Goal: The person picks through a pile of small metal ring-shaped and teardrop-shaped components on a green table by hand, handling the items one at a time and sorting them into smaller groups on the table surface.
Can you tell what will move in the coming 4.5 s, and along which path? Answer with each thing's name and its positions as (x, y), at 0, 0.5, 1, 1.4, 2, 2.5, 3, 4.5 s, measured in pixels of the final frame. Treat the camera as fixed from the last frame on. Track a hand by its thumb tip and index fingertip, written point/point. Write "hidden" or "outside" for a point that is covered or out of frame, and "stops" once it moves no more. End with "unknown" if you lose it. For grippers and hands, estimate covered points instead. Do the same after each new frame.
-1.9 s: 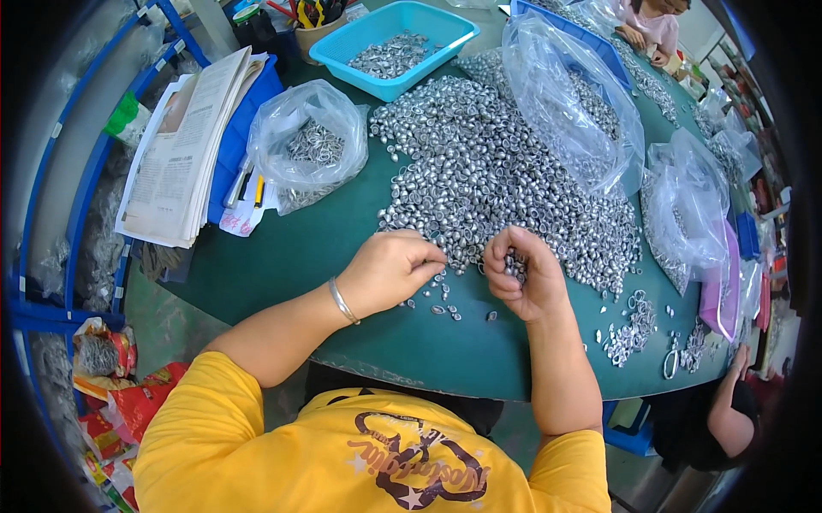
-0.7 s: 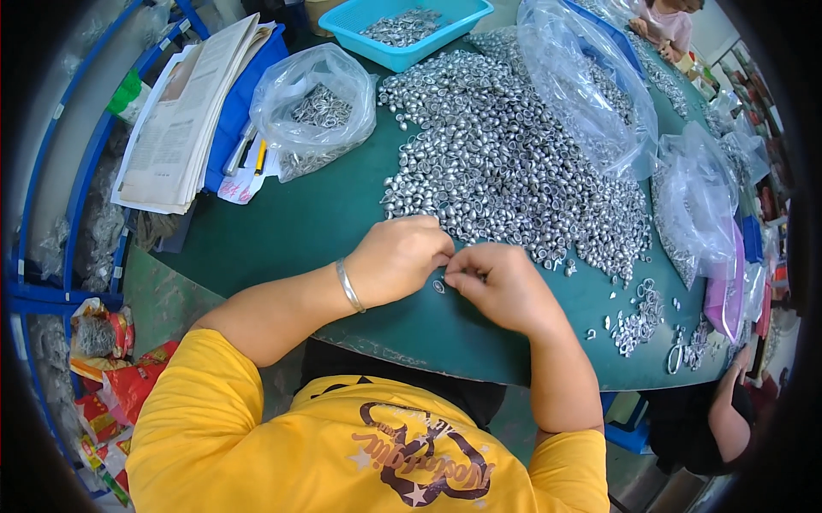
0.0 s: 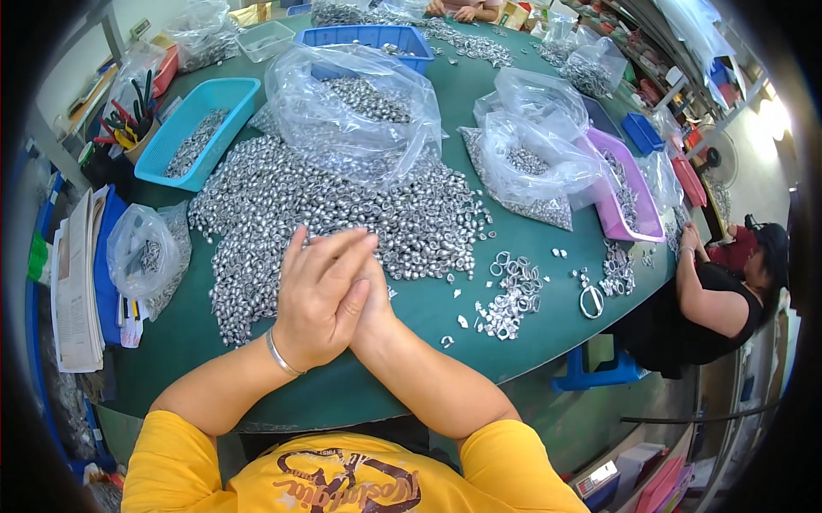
handful of silver teardrop pieces: (486, 192) (569, 141) hidden hidden hidden hidden hidden hidden
left hand: (362, 275)/(366, 244) (201, 284)/(199, 271) (227, 327)/(229, 321) (278, 333)/(274, 329) (274, 344)/(271, 340) (246, 312)/(248, 310) (260, 338)/(260, 333) (252, 342)/(250, 337)
right hand: (362, 232)/(332, 240) (582, 117)/(568, 117) (425, 219)/(421, 205) (304, 345)/(302, 341) (307, 339)/(308, 340) (298, 346)/(302, 344) (300, 346)/(302, 341) (294, 347)/(291, 341)

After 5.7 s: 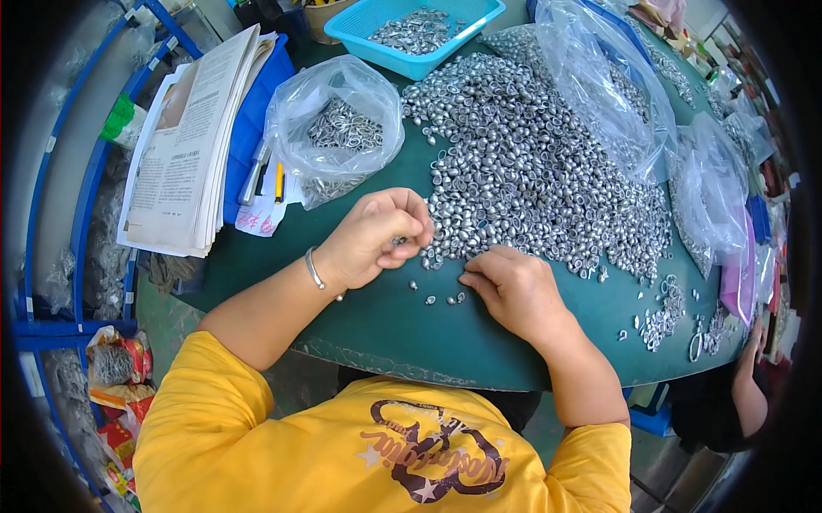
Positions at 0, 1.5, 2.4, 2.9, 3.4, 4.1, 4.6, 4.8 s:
handful of silver teardrop pieces: (399, 241) (405, 264) (398, 272) (423, 274) hidden hidden hidden hidden
left hand: (425, 232)/(427, 229) (417, 280)/(416, 268) (435, 270)/(432, 263) (445, 288)/(440, 288) (431, 262)/(429, 252) (449, 250)/(448, 241) (443, 252)/(442, 244) (441, 262)/(441, 253)
right hand: (471, 274)/(479, 272) (496, 283)/(496, 275) (485, 287)/(484, 283) (496, 264)/(492, 261) (482, 256)/(477, 250) (470, 250)/(471, 245) (527, 234)/(518, 231) (474, 255)/(474, 250)

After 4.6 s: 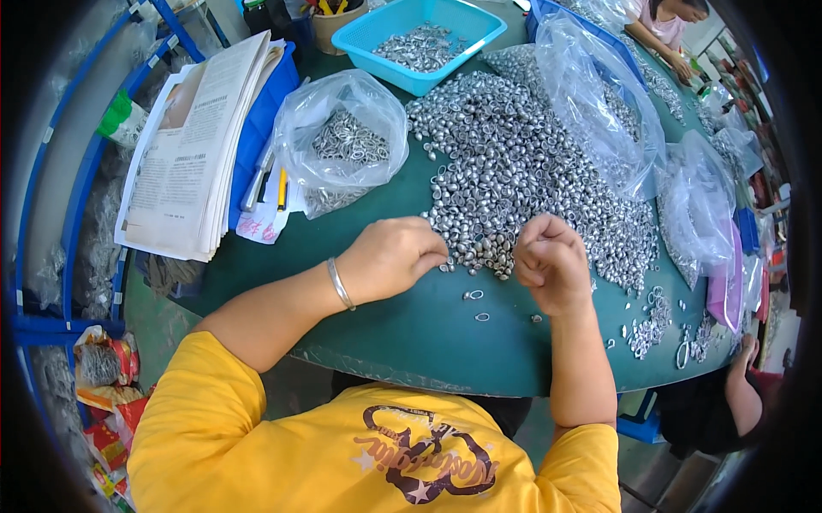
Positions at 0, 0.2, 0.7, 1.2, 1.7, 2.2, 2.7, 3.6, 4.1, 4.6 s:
handful of silver teardrop pieces: hidden hidden (414, 241) (424, 243) (434, 245) hidden hidden hidden hidden (417, 242)
left hand: (441, 263)/(440, 256) (439, 273)/(439, 265) (443, 248)/(444, 243) (438, 241)/(441, 239) (456, 253)/(456, 250) (455, 271)/(456, 264) (454, 272)/(456, 265) (460, 262)/(462, 253) (465, 267)/(466, 259) (448, 225)/(454, 228)
right hand: (523, 248)/(515, 245) (471, 267)/(470, 262) (477, 261)/(473, 257) (510, 251)/(503, 254) (506, 261)/(502, 263) (487, 262)/(484, 260) (475, 273)/(475, 268) (499, 273)/(495, 273) (528, 251)/(523, 258) (516, 274)/(513, 266)

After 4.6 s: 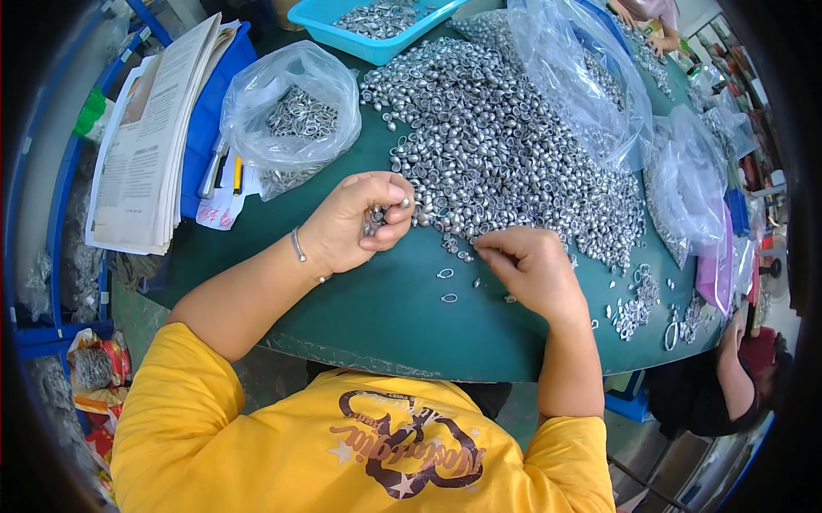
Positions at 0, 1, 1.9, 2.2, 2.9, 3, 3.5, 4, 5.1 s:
handful of silver teardrop pieces: (374, 219) hidden hidden (414, 215) hidden hidden hidden hidden (379, 216)
left hand: (407, 200)/(414, 203) (442, 236)/(447, 232) (440, 251)/(441, 244) (448, 229)/(448, 226) (452, 252)/(460, 245) (456, 266)/(463, 260) (448, 272)/(450, 262) (461, 276)/(461, 267) (351, 170)/(388, 168)
right hand: (488, 251)/(485, 243) (473, 245)/(472, 246) (464, 247)/(467, 245) (512, 231)/(505, 227) (489, 273)/(482, 265) (481, 274)/(475, 267) (473, 277)/(467, 265) (478, 274)/(476, 260) (413, 82)/(390, 119)

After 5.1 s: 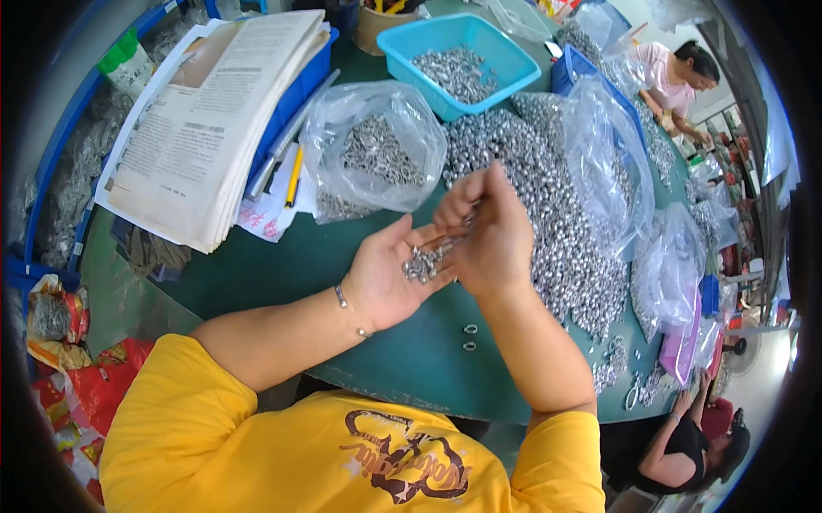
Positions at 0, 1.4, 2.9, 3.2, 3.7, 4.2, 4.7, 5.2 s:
handful of silver teardrop pieces: (424, 263) (438, 356) (436, 354) stops
left hand: (408, 216)/(442, 223) (461, 346)/(475, 352) (462, 341)/(475, 349) (462, 340)/(476, 346) (461, 339)/(474, 345) (461, 338)/(473, 344) (456, 327)/(471, 340) (462, 317)/(462, 346)
right hand: (498, 162)/(470, 188) (520, 316)/(522, 316) (510, 300)/(506, 300) (490, 304)/(490, 293) (497, 305)/(499, 298) (500, 320)/(504, 313) (494, 382)/(505, 377) (489, 305)/(489, 296)

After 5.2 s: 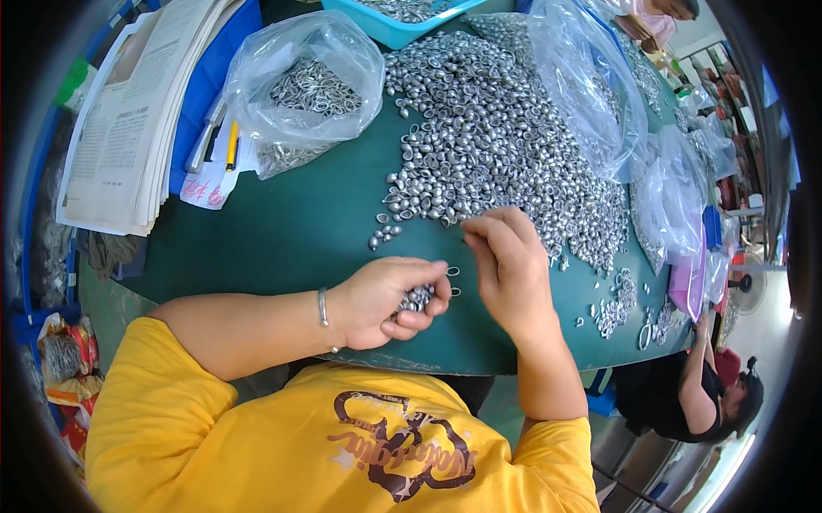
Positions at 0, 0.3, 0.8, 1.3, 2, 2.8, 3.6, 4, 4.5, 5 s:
handful of silver teardrop pieces: (415, 300) (426, 340) (432, 339) (441, 338) (442, 338) hidden (419, 325) (420, 332) (409, 332) hidden
left hand: (439, 261)/(444, 294) (458, 319)/(447, 349) (464, 318)/(454, 347) (470, 318)/(460, 345) (474, 319)/(463, 345) (475, 349)/(465, 375) (446, 293)/(459, 313) (449, 304)/(450, 333) (445, 312)/(456, 330) unknown
right hand: (470, 243)/(467, 232) (462, 227)/(464, 221) (471, 223)/(472, 216) (413, 219)/(407, 209) (409, 237)/(406, 227) (415, 226)/(405, 222) (496, 262)/(489, 236) (494, 254)/(488, 239) (488, 256)/(491, 251) (503, 247)/(502, 244)

